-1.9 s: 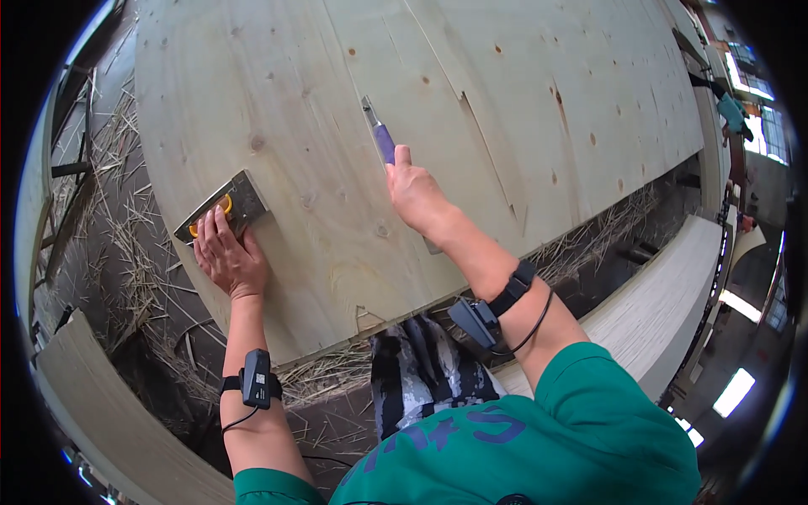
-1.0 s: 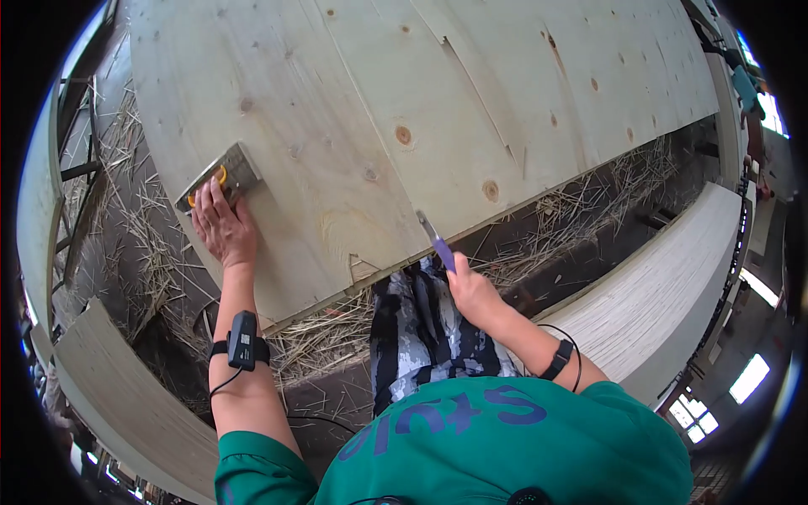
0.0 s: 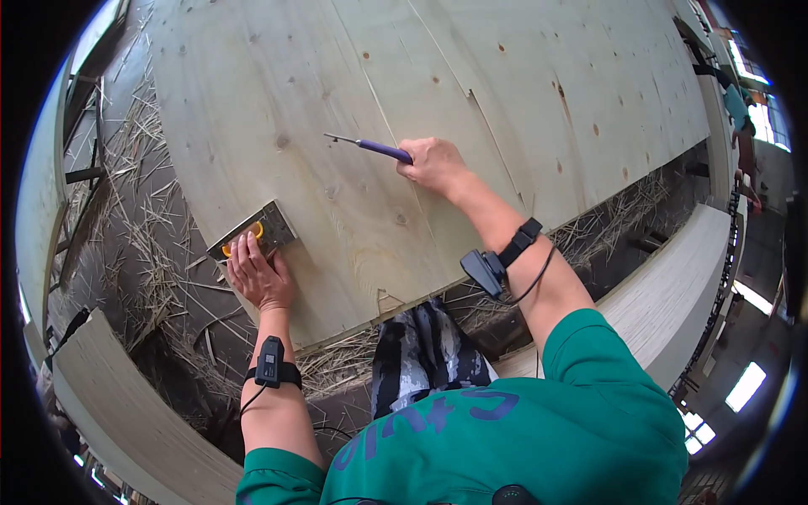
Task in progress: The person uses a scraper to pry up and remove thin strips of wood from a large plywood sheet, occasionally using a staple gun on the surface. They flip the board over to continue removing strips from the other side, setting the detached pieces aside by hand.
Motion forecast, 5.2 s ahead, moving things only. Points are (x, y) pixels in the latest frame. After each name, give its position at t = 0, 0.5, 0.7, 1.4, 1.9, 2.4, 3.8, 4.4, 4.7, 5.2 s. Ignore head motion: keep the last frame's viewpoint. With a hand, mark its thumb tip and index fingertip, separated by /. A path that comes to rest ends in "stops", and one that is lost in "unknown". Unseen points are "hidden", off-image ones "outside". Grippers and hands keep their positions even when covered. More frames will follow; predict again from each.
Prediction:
purple-handled scraper knife: (386, 151) (428, 68) (440, 1) (588, 193) (430, 229) (346, 242) (439, 272) (338, 379) (305, 381) (326, 394)
metal staple gun with yellow grip: (254, 234) (252, 236) (253, 235) (257, 231) (255, 234) (235, 184) (234, 177) (234, 177) (247, 171) (263, 301)
long notched veneer strip: (473, 73) (473, 73) (473, 73) (473, 73) (425, 146) (340, 126) (339, 99) (341, 111) stops
thin wood sliver: hidden (421, 96) (457, 49) hidden hidden hidden hidden hidden hidden hidden
small veneer patch: hidden hidden hidden hidden hidden hidden hidden (313, 377) (285, 380) (307, 400)
right hand: (397, 166)/(409, 160) (416, 61)/(414, 74) outside (577, 202)/(588, 197) (414, 250)/(424, 234) (338, 259)/(355, 238) (429, 281)/(445, 281) (321, 384)/(331, 383) (293, 386)/(306, 385) (314, 402)/(325, 399)

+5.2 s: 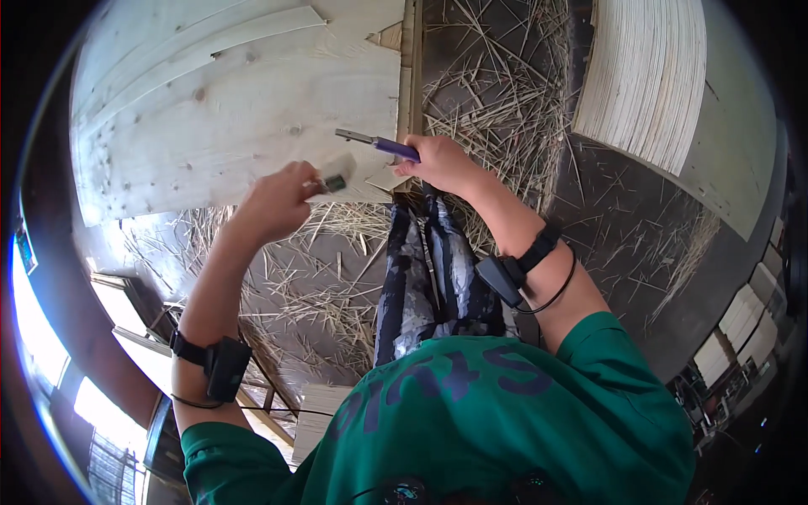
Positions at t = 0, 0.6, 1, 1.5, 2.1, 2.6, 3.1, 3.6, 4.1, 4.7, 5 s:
purple-handled scraper knife: (395, 149) (403, 141) (401, 137) (406, 133) (456, 177) (405, 225) (411, 283) (385, 176) (457, 27) outside outside
metal staple gun with yellow grip: (321, 184) (341, 197) (342, 197) (339, 198) (360, 182) (360, 183) (354, 187) (355, 186) (358, 201) (343, 113) (352, 51)
triangular veneer offcut: hidden hidden hidden hidden hidden hidden (418, 221) (416, 120) (414, 38) (378, 30) (386, 34)
left hand: (301, 197)/(309, 179) (353, 195)/(341, 180) (350, 192)/(337, 177) (354, 175)/(347, 166) (382, 227)/(362, 215) (370, 231)/(352, 224) (368, 245)/(347, 238) (356, 226)/(344, 218) (338, 187)/(331, 180) (320, 33)/(309, 30) outside
right hand: (393, 172)/(409, 159) (407, 161)/(418, 149) (400, 158)/(412, 146) (401, 148)/(415, 136) (440, 191)/(454, 184) (398, 251)/(418, 222) (408, 295)/(423, 268) (388, 189)/(403, 185) (428, 26)/(430, 37) outside outside

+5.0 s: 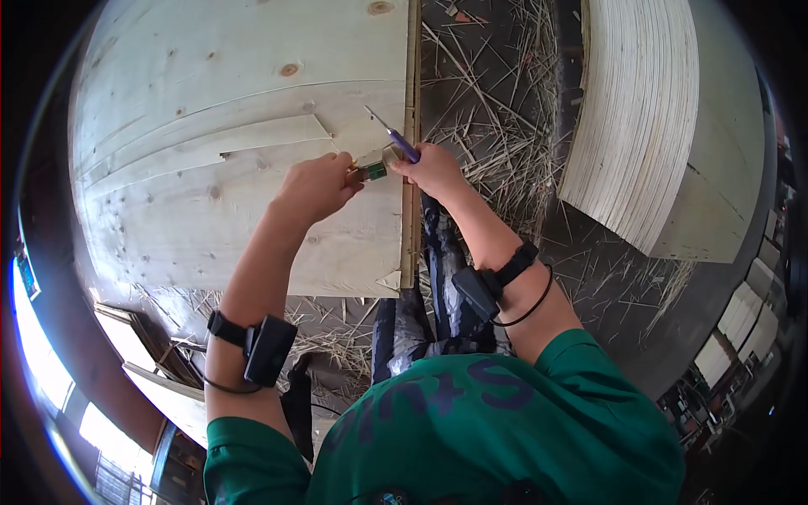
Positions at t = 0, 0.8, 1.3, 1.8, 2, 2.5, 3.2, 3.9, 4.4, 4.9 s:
purple-handled scraper knife: (404, 146) (426, 118) (280, 129) (524, 118) (506, 141) (480, 166) (482, 149) (494, 153) (494, 134) (442, 149)
metal staple gun with yellow grip: (362, 172) (353, 179) (305, 252) (365, 165) (375, 152) (364, 152) (381, 143) (414, 136) (413, 117) (403, 134)
long notched veneer strip: (202, 148) (202, 148) (193, 157) (500, 4) (529, 30) (621, 184) (599, 156) (608, 165) (619, 144) (619, 168)
left hand: (358, 183)/(342, 173) (355, 188)/(336, 184) (309, 262)/(294, 257) (361, 175)/(343, 170) (375, 166)/(357, 159) (362, 169)/(345, 165) (382, 159)/(361, 156) (408, 144)/(393, 131) (407, 126)/(393, 115) (397, 144)/(381, 133)
right hand: (392, 165)/(409, 168) (390, 129)/(412, 131) (280, 137)/(276, 125) (486, 120)/(495, 122) (471, 138)/(480, 140) (457, 142)/(461, 144) (453, 136)/(460, 144) (473, 140)/(476, 151) (477, 131)/(483, 143) (431, 168)/(454, 138)

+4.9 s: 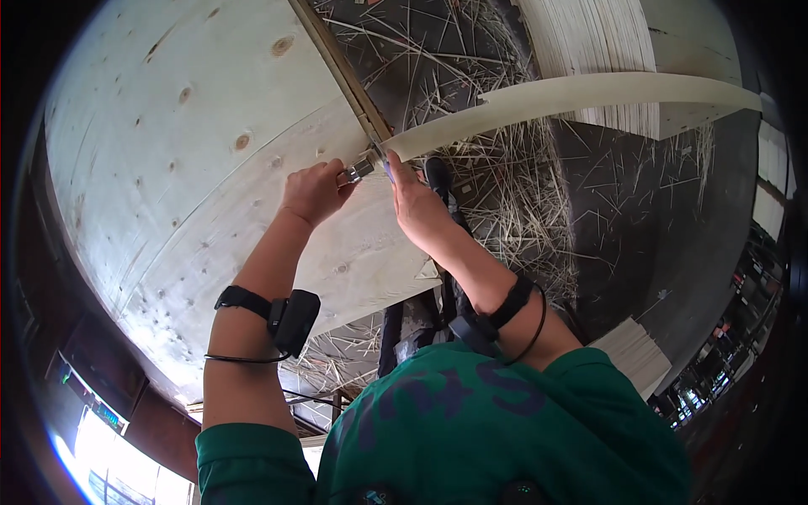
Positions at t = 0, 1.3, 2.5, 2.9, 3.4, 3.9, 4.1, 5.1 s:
purple-handled scraper knife: (389, 170) (453, 166) (283, 79) (365, 95) (381, 138) (379, 131) (382, 124) (367, 131)
metal staple gun with yellow grip: (353, 172) (348, 186) (326, 187) (336, 165) (349, 172) (349, 166) (355, 156) (336, 177)
long notched veneer strip: (568, 92) (585, 69) (234, 64) (226, 85) stops
left hand: (354, 183)/(335, 182) (350, 196)/(334, 196) (328, 204)/(308, 206) (336, 178)/(318, 177) (349, 179)/(331, 180) (350, 179)/(329, 174) (357, 169)/(336, 162) (324, 184)/(315, 176)
right hand: (390, 190)/(392, 157) (414, 155)/(429, 159) (285, 103)/(296, 88) (356, 110)/(370, 106) (377, 149)/(384, 141) (379, 143)/(383, 135) (383, 133)/(386, 125) (354, 145)/(374, 131)

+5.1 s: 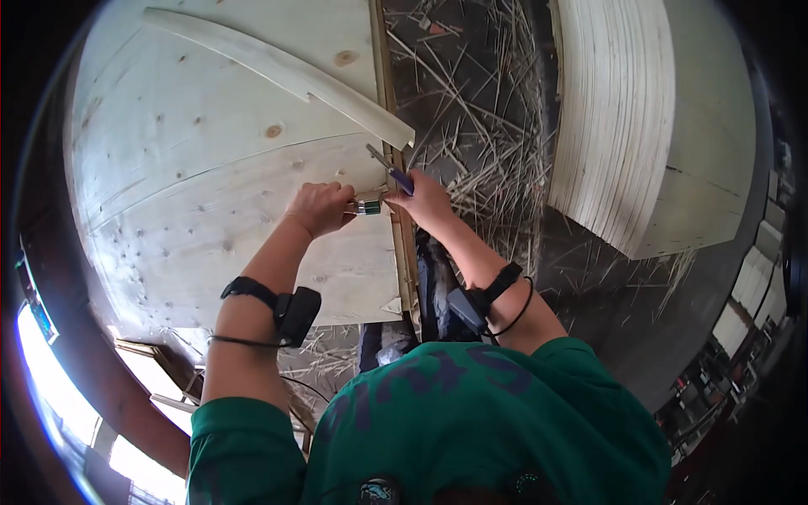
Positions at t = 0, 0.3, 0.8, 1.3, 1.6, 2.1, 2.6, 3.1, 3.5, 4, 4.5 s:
purple-handled scraper knife: (401, 181) (396, 142) (320, 307) (218, 417) (165, 390) (116, 352) (97, 333) (83, 316) (64, 268) (76, 228) (81, 227)
metal staple gun with yellow grip: (360, 207) (300, 250) (304, 311) (257, 382) (233, 405) (164, 399) (109, 344) (76, 204) (101, 115) stops
long notched veneer strip: (278, 64) (274, 66) (264, 161) (171, 261) (149, 257) (111, 268) (92, 296) (115, 300) (207, 294) stops
left hand: (348, 209)/(342, 200) (300, 287)/(287, 287) (288, 379)/(278, 373) (225, 440)/(226, 435) (209, 438)/(211, 436) (142, 412)/(143, 411) (88, 357)/(88, 352) (46, 262)/(43, 253) (53, 200)/(49, 192) (76, 225)/(75, 228) (82, 220)/(82, 225)
right hand: (387, 189)/(406, 182) (377, 157)/(404, 145) (318, 330)/(324, 306) (213, 419)/(215, 410) (163, 391)/(167, 390) (110, 347)/(113, 346) (92, 327)/(98, 327) (80, 312)/(85, 316) (62, 268)/(66, 270) (73, 227)/(76, 232) (78, 227)/(82, 231)

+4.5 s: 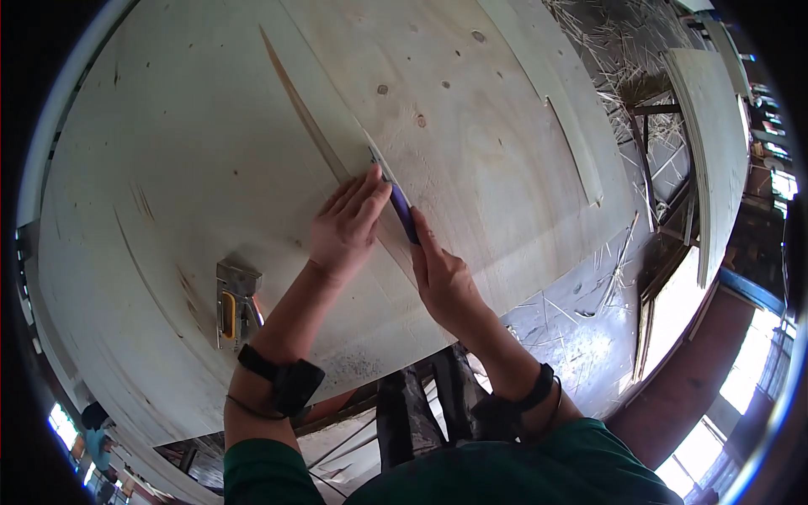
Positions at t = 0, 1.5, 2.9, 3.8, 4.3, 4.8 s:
purple-handled scraper knife: (403, 212) (530, 393) (374, 151) (431, 270) (491, 344) (511, 399)
left hand: (372, 201)/(381, 182) (481, 331)/(498, 318) (360, 154)/(354, 116) (407, 272)/(418, 244) (473, 343)/(484, 327) (477, 376)/(498, 373)
right hand: (414, 249)/(419, 208) (537, 407)/(539, 385) (381, 202)/(394, 155) (446, 304)/(450, 268) (499, 370)/(504, 341) (518, 419)/(523, 397)

